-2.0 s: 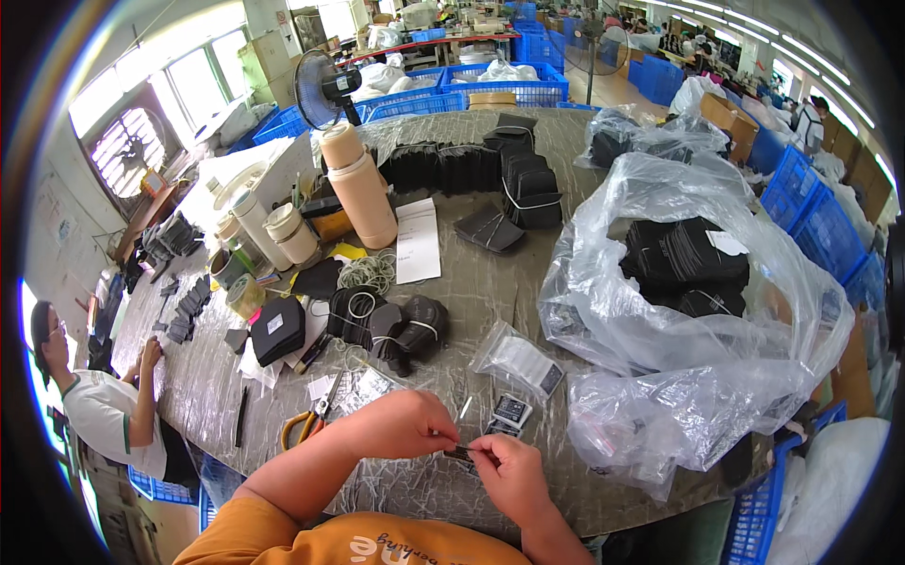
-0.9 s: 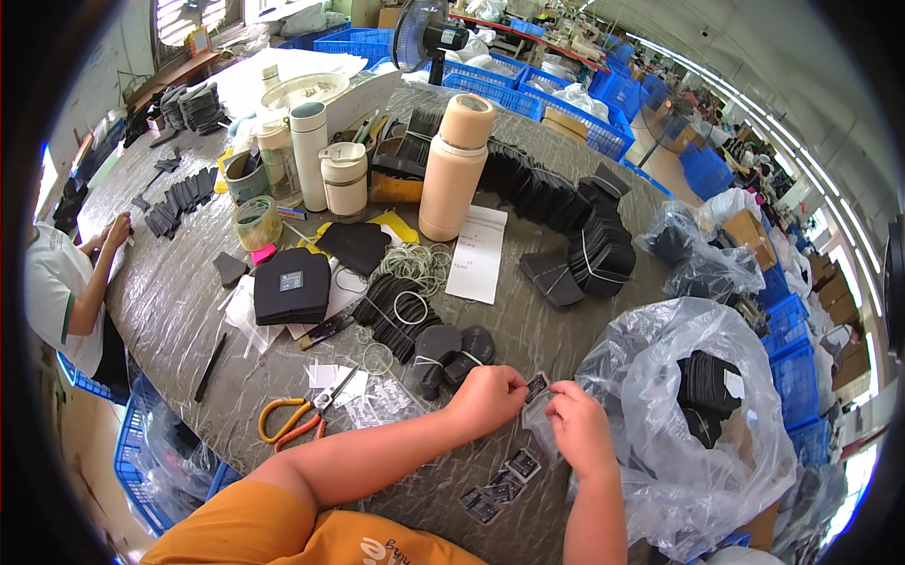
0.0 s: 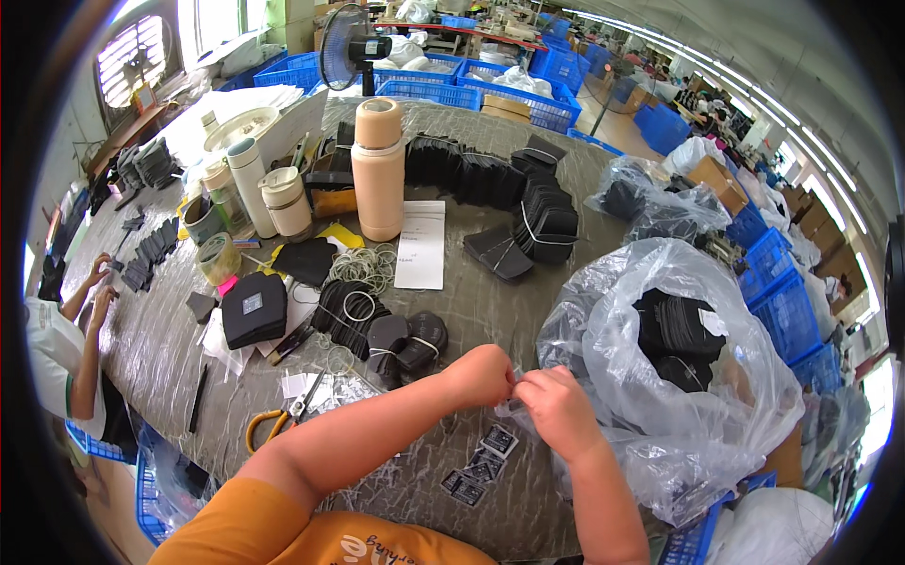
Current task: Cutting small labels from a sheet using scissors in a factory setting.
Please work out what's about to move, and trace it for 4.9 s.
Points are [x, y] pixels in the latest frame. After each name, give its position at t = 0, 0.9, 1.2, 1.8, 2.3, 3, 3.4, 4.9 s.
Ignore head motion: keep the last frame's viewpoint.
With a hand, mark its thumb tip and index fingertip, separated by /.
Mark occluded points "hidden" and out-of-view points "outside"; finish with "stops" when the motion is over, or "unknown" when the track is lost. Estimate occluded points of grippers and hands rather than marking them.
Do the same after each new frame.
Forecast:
small clear zip bag: [515, 401] [514, 398] [494, 390] [498, 397] [497, 398] [509, 396] [516, 402] [519, 403]
small black printed label: hidden hidden [481, 374] [485, 373] hidden hidden hidden [514, 401]
left hand: [509, 393]/[508, 391] [489, 387]/[490, 380] [471, 374]/[472, 365] [475, 375]/[473, 370] [482, 384]/[481, 377] [494, 388]/[492, 381] [497, 397]/[494, 389] [506, 403]/[504, 389]
right hand: [529, 396]/[527, 398] [530, 423]/[542, 405] [514, 392]/[520, 369] [515, 403]/[523, 383] [513, 402]/[523, 380] [516, 404]/[524, 373] [527, 421]/[540, 387] [518, 421]/[530, 375]

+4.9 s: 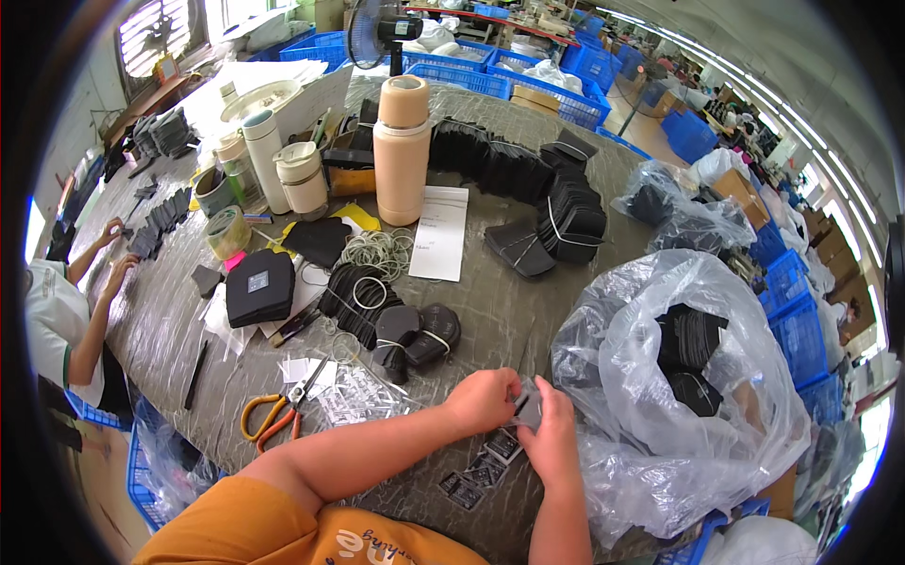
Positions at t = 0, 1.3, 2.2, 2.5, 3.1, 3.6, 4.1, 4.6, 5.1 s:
small clear zip bag: [527, 408] [528, 413] [580, 395] [547, 386] [536, 378] [538, 378] [534, 368] [528, 371] [516, 385]
left hand: [514, 407]/[513, 392] [513, 409]/[511, 402] [572, 387]/[587, 380] [545, 361]/[549, 349] [540, 353]/[540, 341] [540, 357]/[537, 349] [536, 390]/[533, 359] [534, 371]/[525, 363] [532, 347]/[530, 343]
right hand: [523, 427]/[542, 381] [522, 430]/[549, 387] [605, 388]/[606, 384] [580, 371]/[582, 369] [571, 366]/[574, 366] [560, 370]/[575, 352] [557, 359]/[561, 361] [549, 361]/[556, 356] [544, 362]/[550, 355]

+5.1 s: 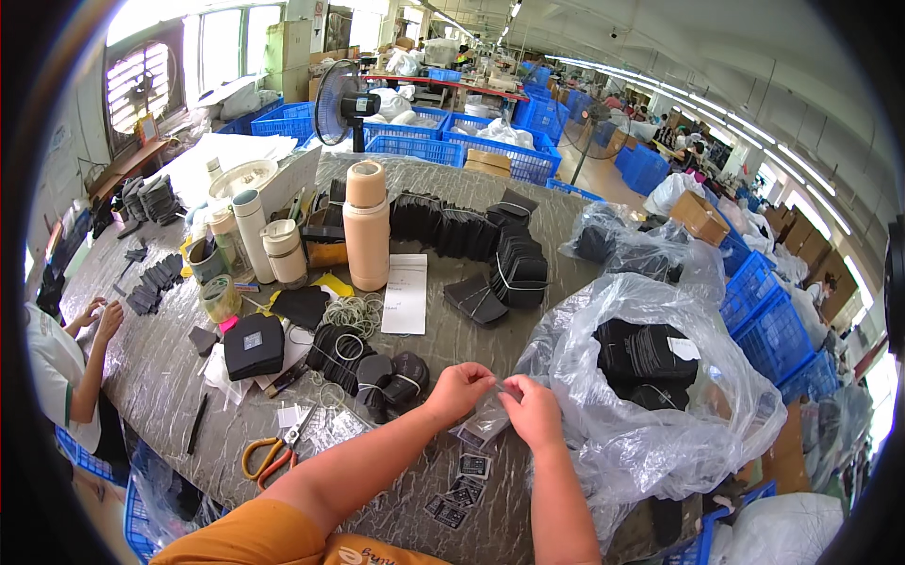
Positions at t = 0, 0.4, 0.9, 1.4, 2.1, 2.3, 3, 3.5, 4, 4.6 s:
left hand: [495, 383]/[493, 380] [492, 384]/[491, 382] [493, 384]/[490, 382] [494, 385]/[492, 385] [501, 390]/[502, 390] [497, 389]/[497, 389] [497, 390]/[497, 391] [499, 392]/[500, 393] [448, 488]/[447, 457] [436, 517]/[439, 498]
right hand: [506, 393]/[511, 387] [502, 385]/[505, 385] [505, 388]/[509, 388] [513, 392]/[517, 392] [511, 391]/[516, 389] [516, 395]/[519, 391] [518, 396]/[522, 395] [506, 393]/[513, 393] [493, 488]/[510, 470] [466, 497]/[484, 485]

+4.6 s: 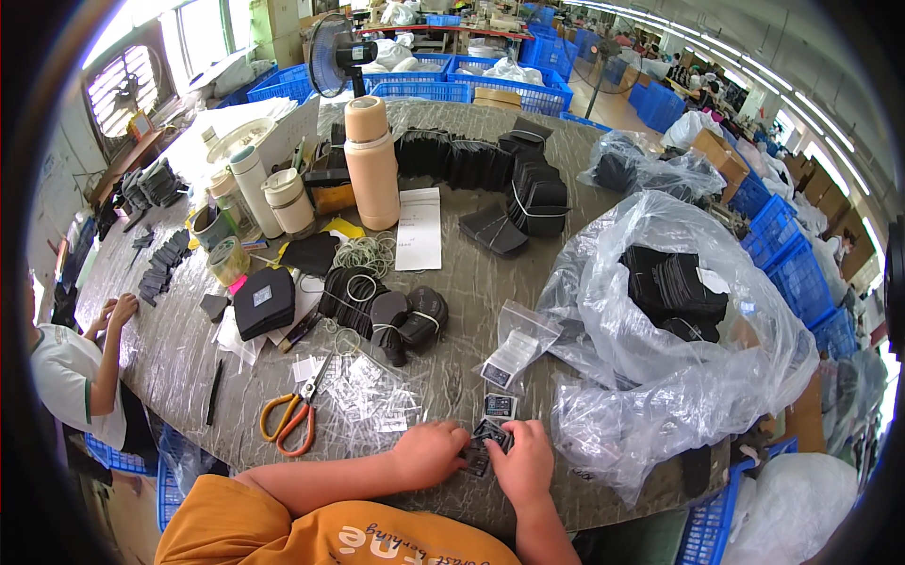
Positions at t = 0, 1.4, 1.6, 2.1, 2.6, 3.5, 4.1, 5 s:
bunch of black printed labels: [485, 444] [472, 464] [474, 462] [484, 468] [483, 464] [501, 458] [485, 459] [495, 440]
left hand: [462, 465]/[465, 444] [465, 473]/[485, 441] [459, 472]/[483, 435] [471, 461]/[479, 454] [464, 433]/[481, 420] [475, 458]/[483, 440] [493, 405]/[494, 391] [482, 445]/[491, 426]
right hand: [492, 442]/[511, 428] [476, 476]/[482, 459] [476, 473]/[483, 455] [478, 468]/[492, 448] [479, 471]/[494, 451] [499, 461]/[509, 450] [487, 465]/[491, 451] [498, 445]/[506, 432]

